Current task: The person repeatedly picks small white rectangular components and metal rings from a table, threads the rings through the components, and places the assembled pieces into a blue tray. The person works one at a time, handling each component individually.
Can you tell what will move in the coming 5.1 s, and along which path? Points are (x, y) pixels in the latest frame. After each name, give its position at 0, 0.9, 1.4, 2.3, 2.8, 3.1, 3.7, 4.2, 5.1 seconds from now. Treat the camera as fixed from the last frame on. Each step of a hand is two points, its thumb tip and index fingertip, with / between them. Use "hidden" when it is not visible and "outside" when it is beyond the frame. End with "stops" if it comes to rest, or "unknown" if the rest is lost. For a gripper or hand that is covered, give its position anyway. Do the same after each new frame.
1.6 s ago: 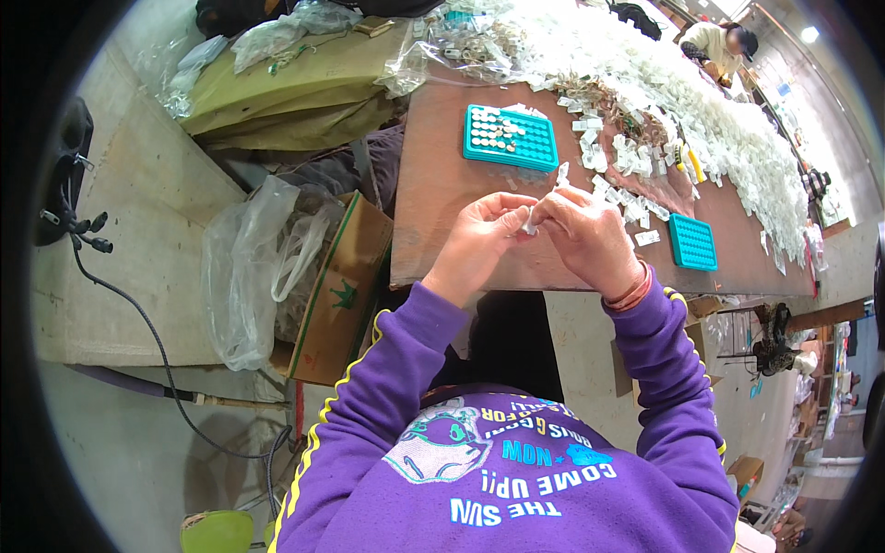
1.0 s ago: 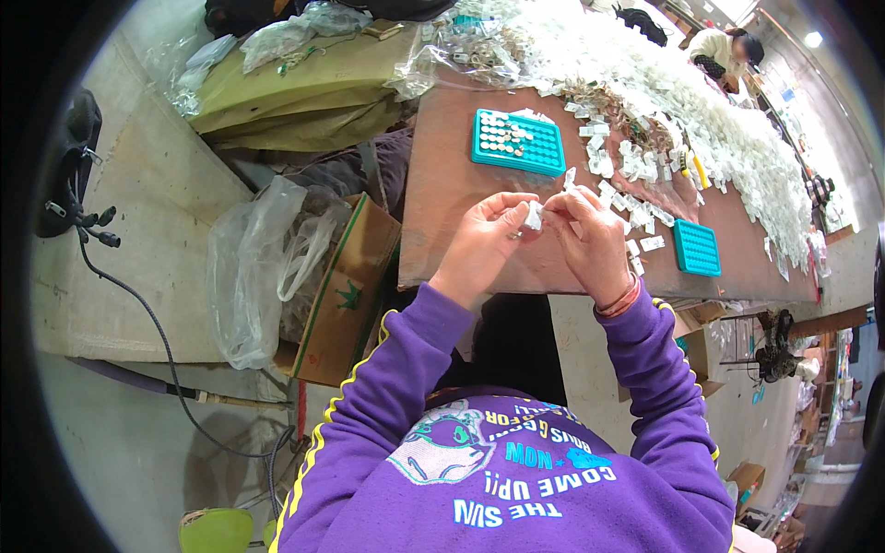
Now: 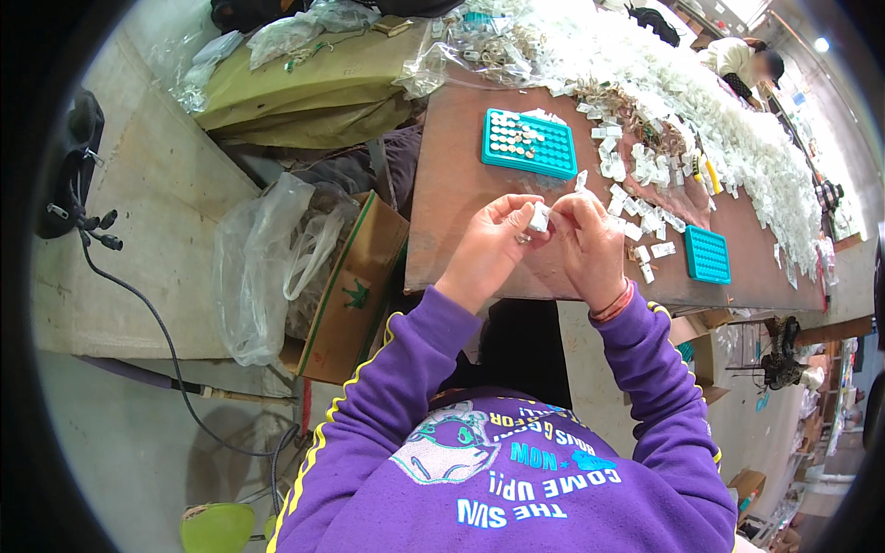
small white plastic case: (539, 218) (536, 220) (538, 222) (539, 222) (537, 222) (585, 302) hidden hidden hidden
left hand: (525, 203)/(539, 201) (522, 206)/(537, 203) (527, 207)/(538, 204) (526, 206)/(538, 206) (521, 206)/(536, 206) (578, 321)/(586, 311) (603, 138)/(601, 123) (607, 147)/(592, 136) (508, 237)/(515, 227)
right hand: (555, 216)/(559, 212) (549, 218)/(554, 216) (547, 219)/(556, 218) (552, 221)/(558, 218) (549, 220)/(555, 220) (611, 235)/(617, 228) (630, 309)/(634, 304) (646, 190)/(655, 189) (631, 167)/(627, 167)

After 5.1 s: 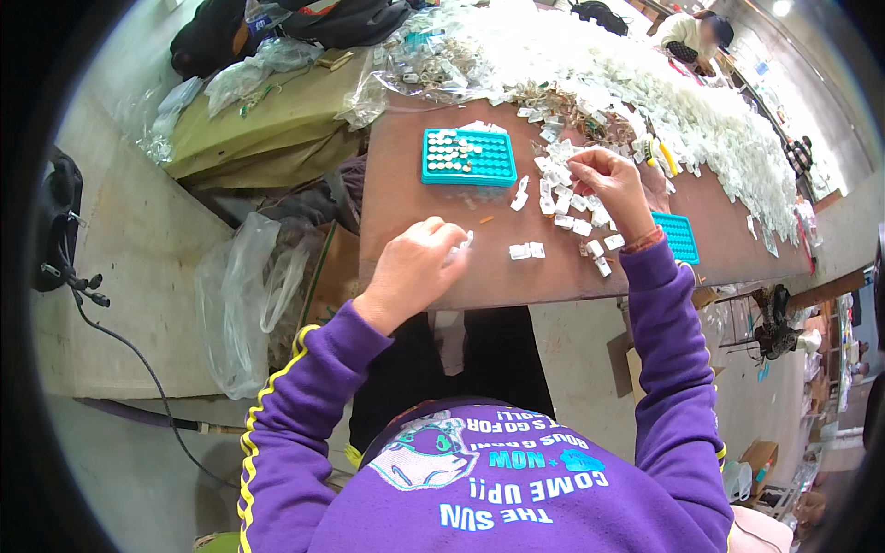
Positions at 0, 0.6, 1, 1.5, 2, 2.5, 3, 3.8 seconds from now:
small white hinged plastic case: (463, 243) (450, 242) (426, 261) (447, 276) (460, 284) (467, 287) (465, 287) (467, 280)
coiled wire with small circuit board: (575, 180) (525, 252) (500, 280) (503, 318) (502, 330) (503, 338) (499, 341) (521, 300)
left hand: (454, 252)/(460, 241) (478, 248)/(488, 219) (464, 254)/(468, 241) (482, 277)/(495, 263) (501, 288)/(514, 278) (508, 291)/(519, 285) (504, 291)/(515, 285) (477, 284)/(487, 260)
right hand: (571, 164)/(568, 164) (547, 281)/(534, 275) (523, 307)/(514, 306) (542, 292)/(542, 275) (522, 295)/(523, 286) (527, 305)/(523, 295) (531, 292)/(527, 284) (524, 290)/(523, 284)

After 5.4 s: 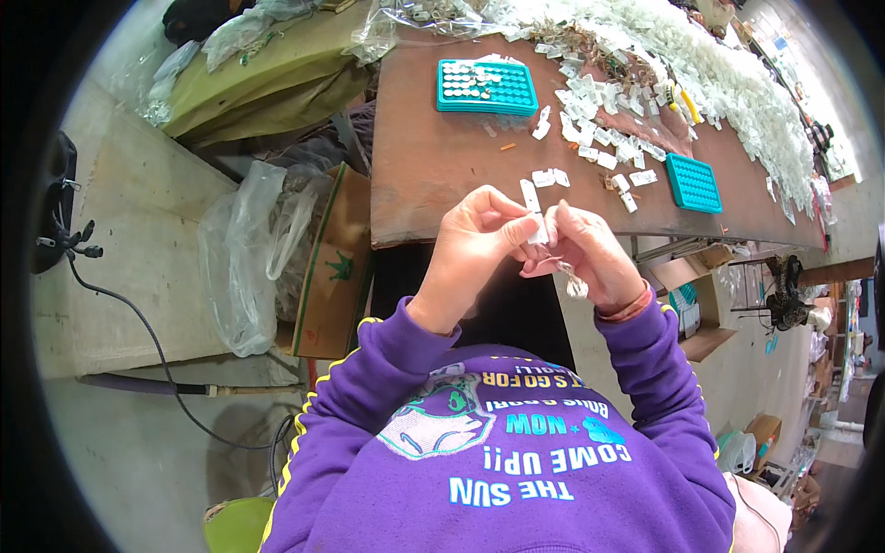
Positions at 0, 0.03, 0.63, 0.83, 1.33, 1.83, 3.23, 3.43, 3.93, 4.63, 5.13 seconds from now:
small white hinged plastic case: (534, 212) (530, 209) (518, 204) (518, 200) (524, 206) (527, 208) (581, 219) (600, 232) (590, 227) (528, 195) (522, 191)
coiled wire with small circuit board: (568, 276) (570, 272) (537, 233) (530, 235) (558, 242) (562, 241) (594, 286) hidden hidden hidden hidden
left hand: (535, 224)/(524, 223) (532, 221)/(521, 220) (525, 213)/(508, 214) (519, 205)/(505, 204) (517, 199)/(513, 207) (523, 205)/(519, 212) (573, 226)/(564, 222) (592, 242)/(582, 241) (585, 243)/(576, 241) (528, 207)/(515, 201) (520, 208)/(506, 201)
right hand: (550, 216)/(538, 235) (554, 216)/(540, 238) (543, 239)/(543, 242) (531, 247)/(532, 249) (535, 236)/(544, 228) (538, 232)/(546, 228) (596, 271)/(600, 261) (599, 278)/(608, 268) (581, 274)/(591, 264) (540, 245)/(537, 238) (536, 235)/(537, 228)

